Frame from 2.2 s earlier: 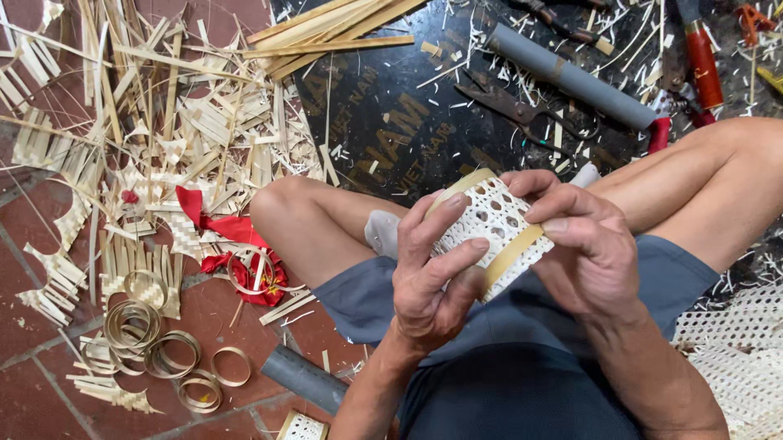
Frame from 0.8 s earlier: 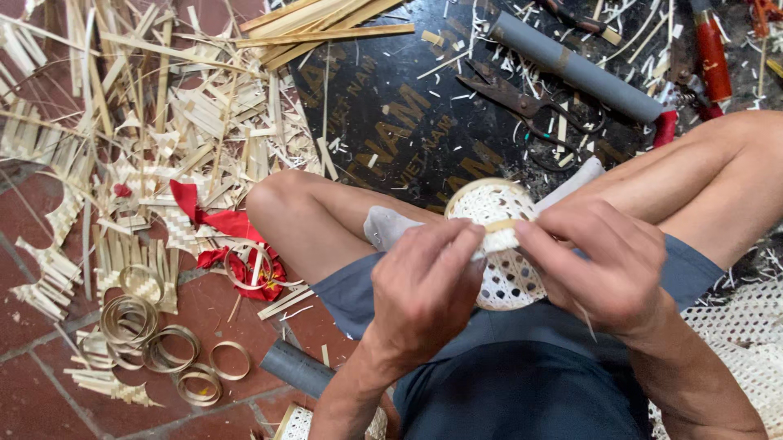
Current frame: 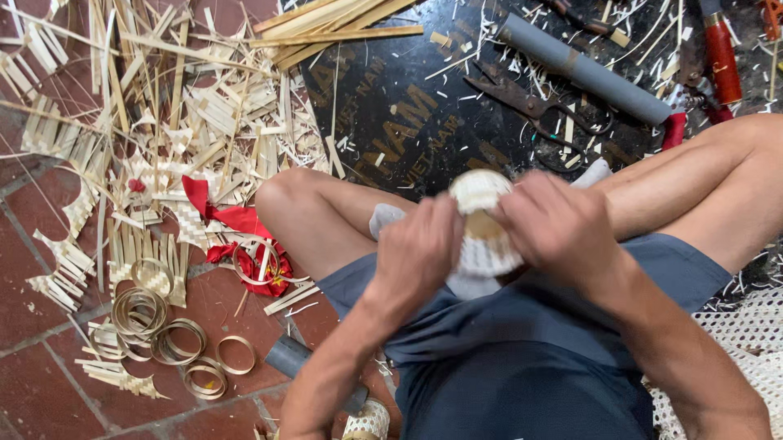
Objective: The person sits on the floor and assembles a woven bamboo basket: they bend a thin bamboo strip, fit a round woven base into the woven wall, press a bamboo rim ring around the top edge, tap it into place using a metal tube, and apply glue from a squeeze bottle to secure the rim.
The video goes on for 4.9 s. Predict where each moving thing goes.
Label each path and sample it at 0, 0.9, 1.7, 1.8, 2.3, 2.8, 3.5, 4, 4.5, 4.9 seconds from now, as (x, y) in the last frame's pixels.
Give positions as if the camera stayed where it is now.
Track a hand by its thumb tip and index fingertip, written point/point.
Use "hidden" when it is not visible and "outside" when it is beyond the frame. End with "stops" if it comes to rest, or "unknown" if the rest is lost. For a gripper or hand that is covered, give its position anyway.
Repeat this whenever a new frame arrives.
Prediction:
small woven bamboo basket: (485, 225) (436, 143) (436, 134) (436, 132) (436, 126) (439, 129) (445, 130) (446, 132) (448, 128) (452, 126)
long grey tube: (585, 70) (585, 70) (585, 70) (585, 70) (585, 70) (585, 70) (559, 59) (469, 116) (481, 112) (489, 104)
left hand: (458, 217)/(445, 219) (421, 124)/(402, 135) (420, 115)/(403, 126) (420, 111)/(404, 120) (421, 99)/(405, 113) (423, 109)/(417, 107) (420, 112)/(418, 115) stops
right hand: (504, 214)/(514, 211) (445, 108)/(452, 111) (438, 101)/(450, 101) (438, 97)/(447, 97) (433, 91)/(439, 91) (433, 101)/(444, 93) (542, 58)/(570, 16) (446, 137)/(479, 96) (455, 129)/(479, 86) (461, 119)/(493, 80)

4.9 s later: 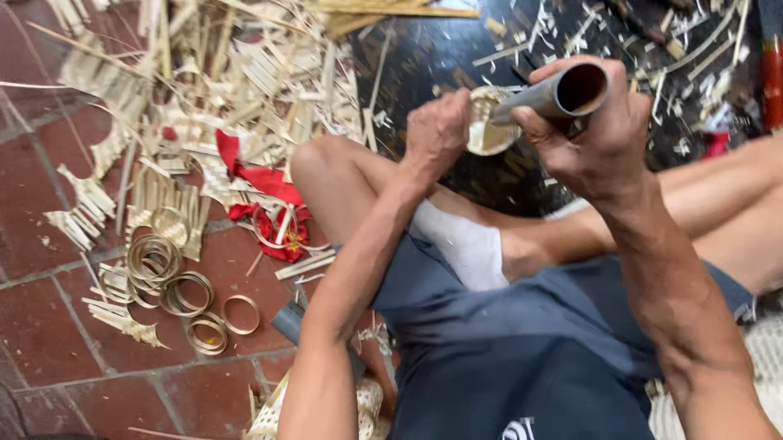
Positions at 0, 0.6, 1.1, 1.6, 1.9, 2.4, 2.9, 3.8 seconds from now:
small woven bamboo basket: (491, 121) (488, 119) (489, 118) (496, 118) (495, 119) (493, 130) (501, 131) (515, 120)
long grey tube: (548, 98) (523, 117) (535, 98) (539, 86) (534, 91) (569, 11) (604, 109) (604, 109)
left hand: (460, 106)/(461, 110) (462, 104)/(460, 107) (467, 107)/(467, 107) (468, 101)/(466, 107) (466, 104)/(465, 104) (476, 103)/(471, 100) (481, 124)/(465, 99) (461, 150)/(456, 134)
right hand: (515, 110)/(556, 73) (489, 133)/(518, 97) (504, 118)/(529, 83) (511, 101)/(551, 64) (506, 101)/(539, 66) (547, 40)/(583, 3) (529, 116)/(531, 105) (536, 128)/(532, 125)

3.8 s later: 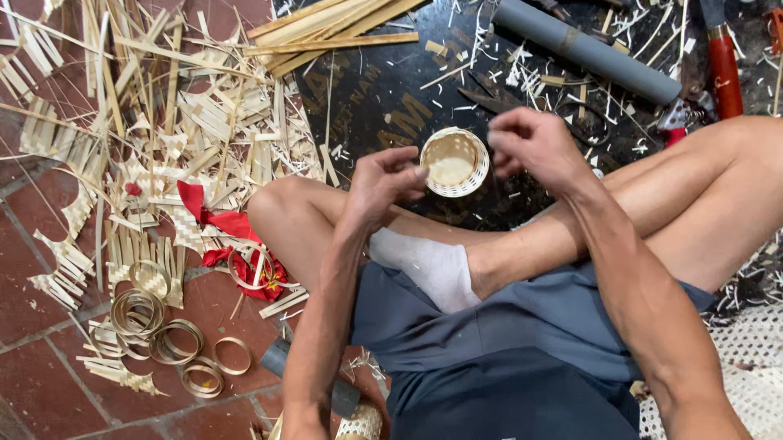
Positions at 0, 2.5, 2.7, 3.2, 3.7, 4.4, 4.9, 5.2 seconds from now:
long grey tube: (587, 51) (501, 36) (579, 56) outside (425, 123) (453, 174) (496, 181) (522, 186)
thin bamboo strip: hidden outside outside (627, 82) (521, 169) (470, 206) (481, 206) (488, 207)
left hand: (422, 168)/(417, 152) (565, 74)/(563, 60) (543, 53)/(549, 42) (425, 90)/(450, 82) (400, 164)/(449, 185) (435, 204)/(474, 236) (485, 266)/(497, 239) (472, 228)/(471, 187)
right hand: (492, 138)/(490, 135) outside outside (535, 77)/(541, 77) (625, 117)/(601, 110) (549, 175)/(515, 170) (500, 291)/(494, 284) (504, 203)/(529, 182)

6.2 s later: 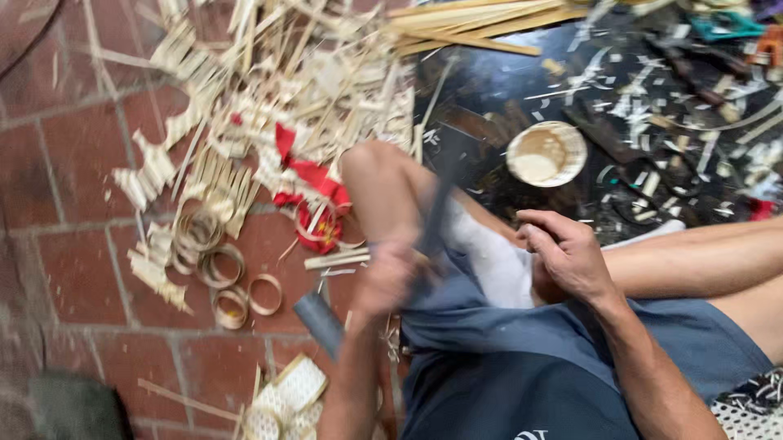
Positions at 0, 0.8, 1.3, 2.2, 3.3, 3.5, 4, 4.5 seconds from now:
long grey tube: (434, 220) (258, 214) stops
thin bamboo strip: (422, 262) (395, 212) (377, 178) (486, 206) (514, 246) (506, 215) (469, 199) (452, 154)
dark-handled pliers: (685, 61) (685, 61) (644, 119) (559, 241) (541, 288) (559, 245) (586, 239) (571, 220)
left hand: (416, 242)/(428, 245) (352, 217)/(349, 216) (370, 199)/(383, 183) (526, 209)/(531, 194) (523, 260)/(518, 252) (467, 205)/(466, 193) (319, 164)/(341, 138) (422, 161)/(452, 141)
right hand: (529, 229)/(521, 216) (728, 143)/(732, 139) (707, 77)/(707, 66) (560, 273)/(560, 247) (562, 331)/(560, 323) (556, 293)/(559, 291) (557, 269)/(566, 268) (557, 252)/(558, 218)

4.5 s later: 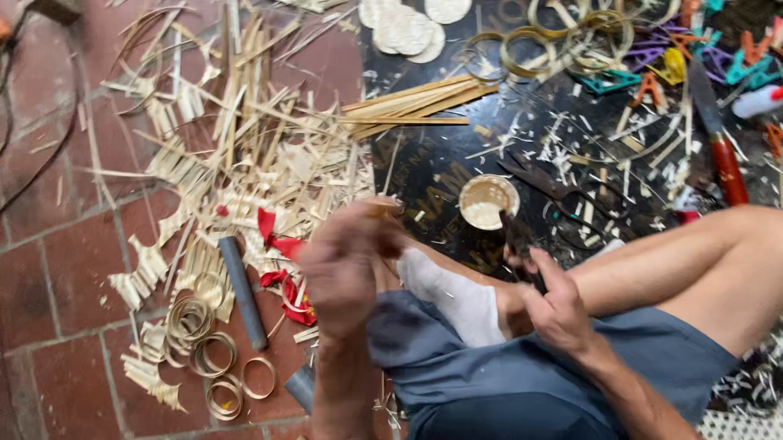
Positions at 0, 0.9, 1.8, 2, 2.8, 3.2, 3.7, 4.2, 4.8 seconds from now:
small woven bamboo basket: (488, 202) (488, 202) (488, 202) (488, 202) (488, 202) (488, 202) (488, 202) (479, 216) (476, 196)
thin bamboo strip: (379, 211) (487, 252) (475, 246) (467, 253) (415, 229) (530, 221) (668, 220) (583, 196) (499, 171)
dark-handled pliers: (521, 251) (528, 275) (515, 277) (505, 285) (579, 113) stops
left hand: (356, 220)/(379, 202) (488, 261)/(483, 258) (473, 256)/(467, 257) (468, 266)/(462, 269) (291, 242)/(317, 247) (403, 189)/(409, 186) (470, 190)/(472, 189) (455, 204)/(452, 198) (456, 195)/(449, 179)
right hand: (519, 282)/(512, 251) (542, 311)/(541, 303) (523, 314)/(518, 300) (520, 333)/(497, 320) (560, 129)/(563, 147) (678, 201)/(638, 204) outside/(762, 250) (544, 197)/(570, 171) (488, 195)/(508, 185)

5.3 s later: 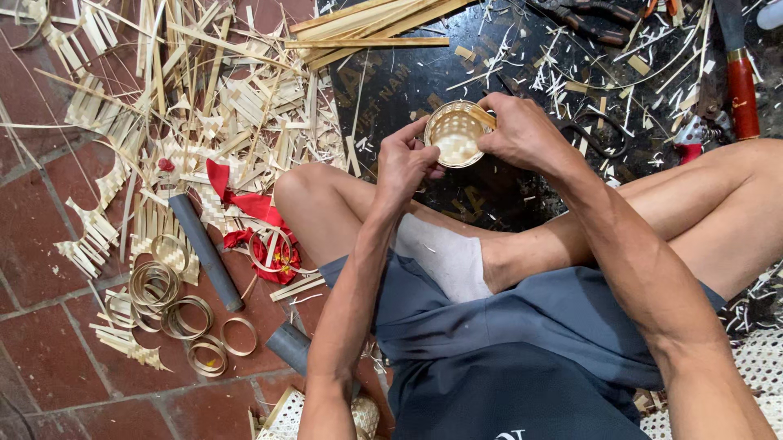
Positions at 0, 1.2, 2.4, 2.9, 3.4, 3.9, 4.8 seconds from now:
small woven bamboo basket: (459, 134) (459, 140) (457, 141) (456, 146) (456, 195) (452, 234) (464, 252)
thin bamboo strip: (471, 110) (500, 160) (459, 117) (459, 119) (454, 186) (450, 194) (468, 222)
left hand: (438, 149)/(435, 116) (345, 182)/(358, 168) (461, 177)/(465, 168) (451, 185)/(456, 182) (437, 199)/(443, 183) (438, 271)/(452, 252) (453, 304)/(464, 285)
right hand: (482, 142)/(482, 111) (637, 101)/(600, 102) (486, 194)/(489, 176) (480, 193)/(486, 176) (481, 169)/(477, 162) (488, 256)/(487, 240) (492, 299)/(480, 273)

